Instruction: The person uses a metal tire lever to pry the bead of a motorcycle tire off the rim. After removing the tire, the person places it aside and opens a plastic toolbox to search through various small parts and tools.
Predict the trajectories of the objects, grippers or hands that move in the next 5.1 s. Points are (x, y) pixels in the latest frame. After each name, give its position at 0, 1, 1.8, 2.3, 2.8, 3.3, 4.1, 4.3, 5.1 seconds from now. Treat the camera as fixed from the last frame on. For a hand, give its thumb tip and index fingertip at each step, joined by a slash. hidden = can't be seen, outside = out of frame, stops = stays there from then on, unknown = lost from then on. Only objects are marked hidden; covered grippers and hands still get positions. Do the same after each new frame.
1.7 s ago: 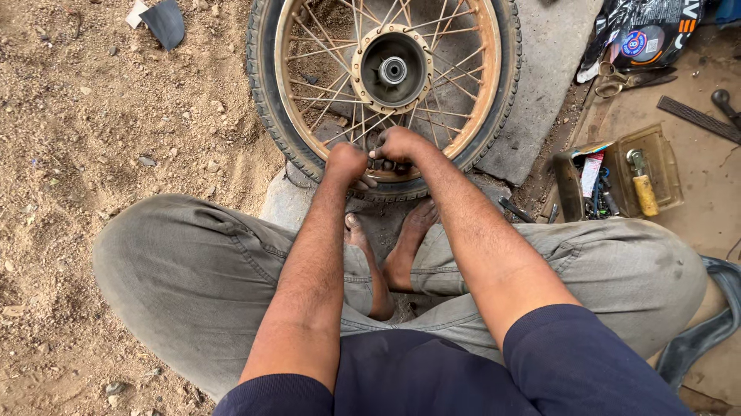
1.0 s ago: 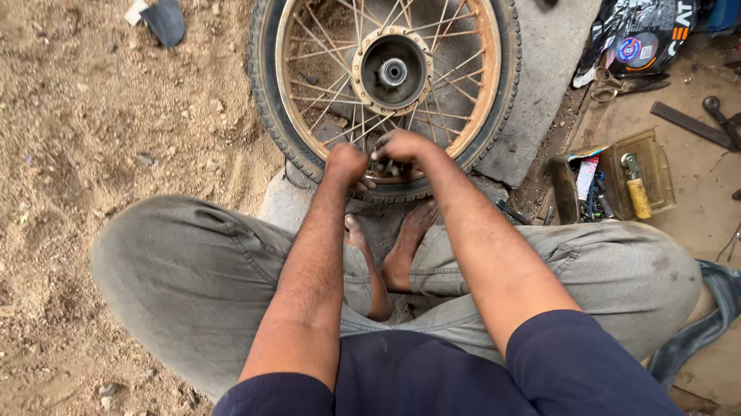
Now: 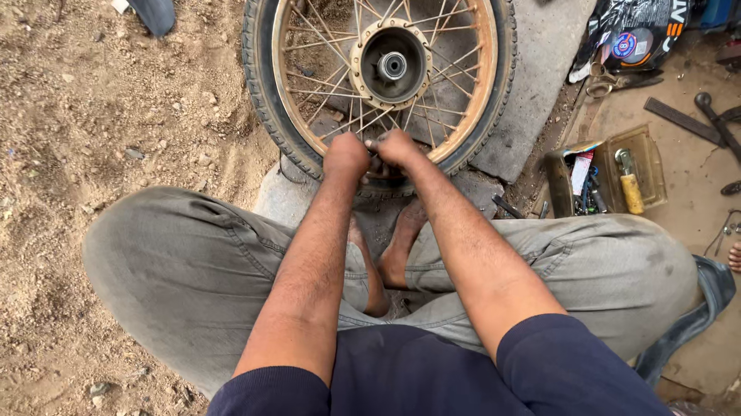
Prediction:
right hand: (367, 145)/(375, 157) (372, 145)/(376, 144) (382, 153)/(376, 147) stops

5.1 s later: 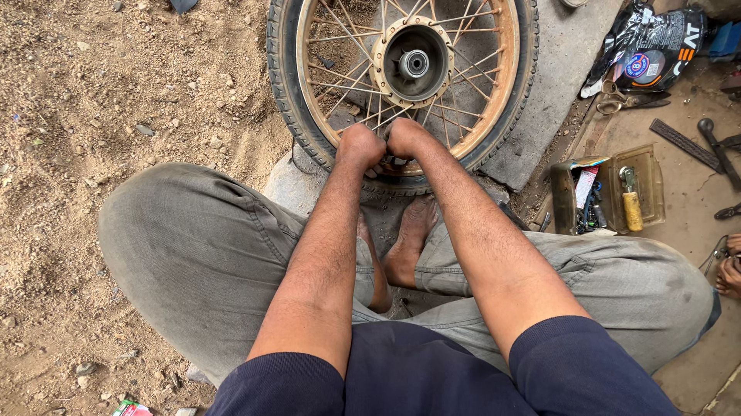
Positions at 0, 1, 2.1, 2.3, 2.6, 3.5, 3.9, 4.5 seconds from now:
spoked motorcycle wheel with tire: (410, 61) (409, 63) (408, 65) (408, 65) (408, 66) (410, 69) (385, 51) (393, 63)
yellow-handled patch roller: (631, 202) (631, 202) (631, 202) (631, 202) (631, 202) (631, 202) (631, 202) (632, 237)
left hand: (376, 146)/(377, 153) (391, 157)/(381, 161) (391, 158)/(381, 161) (387, 154)/(381, 160) (380, 152)/(379, 159) (374, 142)/(370, 140) (411, 134)/(413, 135) (376, 116)/(378, 117)
right hand: (395, 149)/(387, 144) (395, 150)/(386, 147) (393, 153)/(387, 146) (394, 151)/(386, 145) (391, 151)/(388, 151) (407, 147)/(398, 135) (421, 149)/(421, 139) (624, 244)/(621, 242)

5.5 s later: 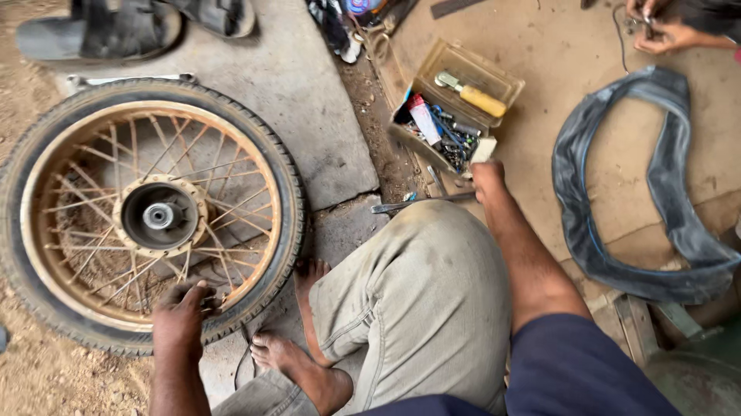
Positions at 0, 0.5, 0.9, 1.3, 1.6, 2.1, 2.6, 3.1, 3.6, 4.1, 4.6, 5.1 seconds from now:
spoked motorcycle wheel with tire: (156, 216) (117, 218) stops
translucent plastic toolbox: (454, 110) (420, 114) (362, 104) (122, 195) (100, 247) (127, 247) (107, 269) (111, 320) (180, 351) (192, 349) (180, 361) (182, 351)
red and white glue tube: (424, 119) (391, 119) (332, 127) (153, 244) (127, 286) (142, 284) (121, 311) outside outside (110, 396) (138, 359) (141, 353)
orange and white matchbox: hidden hidden hidden (182, 274) (153, 310) (164, 300) (145, 329) outside outside outside outside outside
left hand: (202, 284)/(205, 283) (214, 279)/(216, 278) (197, 261)/(202, 262) (47, 296)/(78, 257) (31, 310)/(66, 278) (85, 289)/(97, 269) (59, 310)/(86, 282) (11, 410)/(60, 346) (114, 398)/(167, 350) (113, 406)/(165, 351) (108, 413)/(167, 358) (113, 410)/(167, 351)
right hand: (469, 163)/(468, 155) (443, 168)/(442, 163) (417, 158)/(413, 151) (270, 163)/(264, 153) (212, 210)/(209, 201) (213, 230)/(210, 211) (183, 255)/(191, 233) outside/(105, 415) outside (163, 383)/(122, 382) (283, 410)/(262, 386) (224, 375)/(220, 364)

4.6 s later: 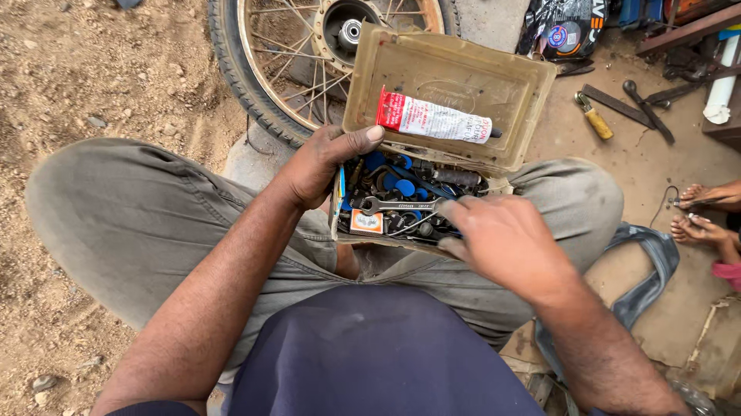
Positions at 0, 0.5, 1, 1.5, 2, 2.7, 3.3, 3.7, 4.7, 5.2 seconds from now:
left hand: (374, 132)/(389, 143) (373, 134)/(385, 140) (376, 136)/(387, 133) (375, 136)/(386, 134) (377, 139)/(390, 137) (376, 138)/(390, 139) (378, 140)/(392, 136) (378, 138)/(392, 142) (384, 144)/(396, 137) (383, 143)/(394, 137)
right hand: (445, 246)/(450, 217) (455, 184)/(463, 174) (509, 195)/(513, 178) (482, 211)/(488, 198) (453, 208)/(447, 205) (426, 230)/(400, 186) (408, 230)/(396, 224) (443, 215)/(437, 208) (423, 203)/(428, 171) (435, 236)/(418, 220)

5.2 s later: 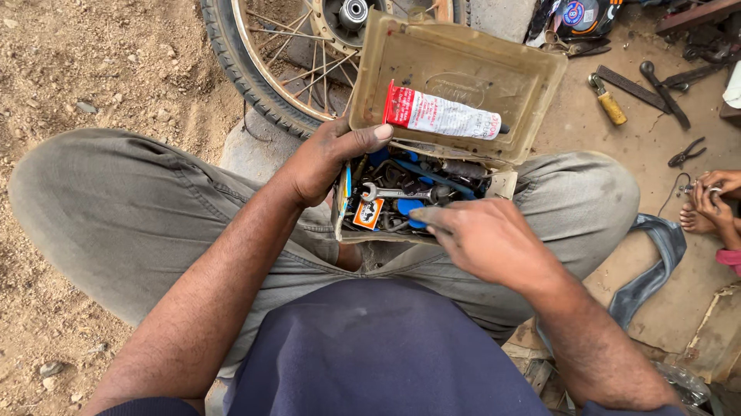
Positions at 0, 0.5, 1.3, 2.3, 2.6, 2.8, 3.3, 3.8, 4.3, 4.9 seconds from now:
orange and white matchbox: (368, 213) (367, 214) (366, 210) (374, 180) (376, 171) (377, 172) (390, 178) stops
right hand: (438, 229)/(420, 213) (429, 211)/(419, 177) (437, 208)/(425, 177) (388, 199)/(405, 186) (416, 195)/(411, 184) (415, 229)/(387, 224) (437, 210)/(426, 191) (477, 243)/(455, 238) (515, 212)/(500, 195) (433, 208)/(444, 202)

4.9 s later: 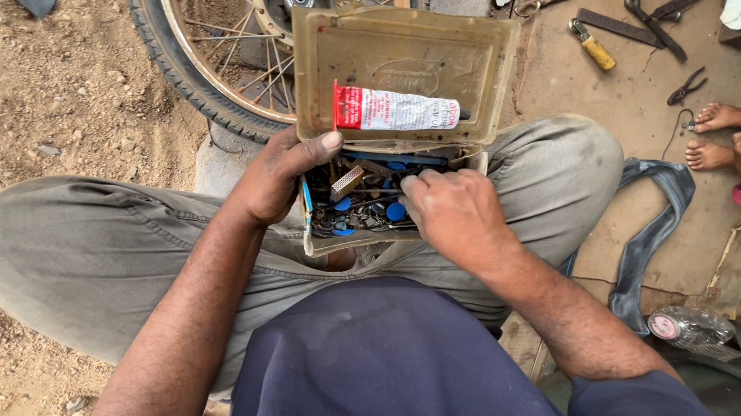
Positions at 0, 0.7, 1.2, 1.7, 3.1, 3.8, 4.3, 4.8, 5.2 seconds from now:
orange and white matchbox: (346, 181) (343, 177) (340, 176) (334, 183) (321, 194) (316, 211) (314, 213) (316, 218) (314, 219)
thin metal spoke: hidden (516, 186) (524, 178) (450, 238) (474, 186) (449, 214) (390, 212) (415, 233) (426, 192)
right hand: (400, 202)/(411, 194) (485, 198)/(473, 186) (508, 182)/(494, 167) (454, 248)/(442, 240) (465, 196)/(454, 177) (464, 223)/(451, 209) (391, 218)/(373, 200) (407, 237)/(381, 222) (425, 201)/(404, 187)

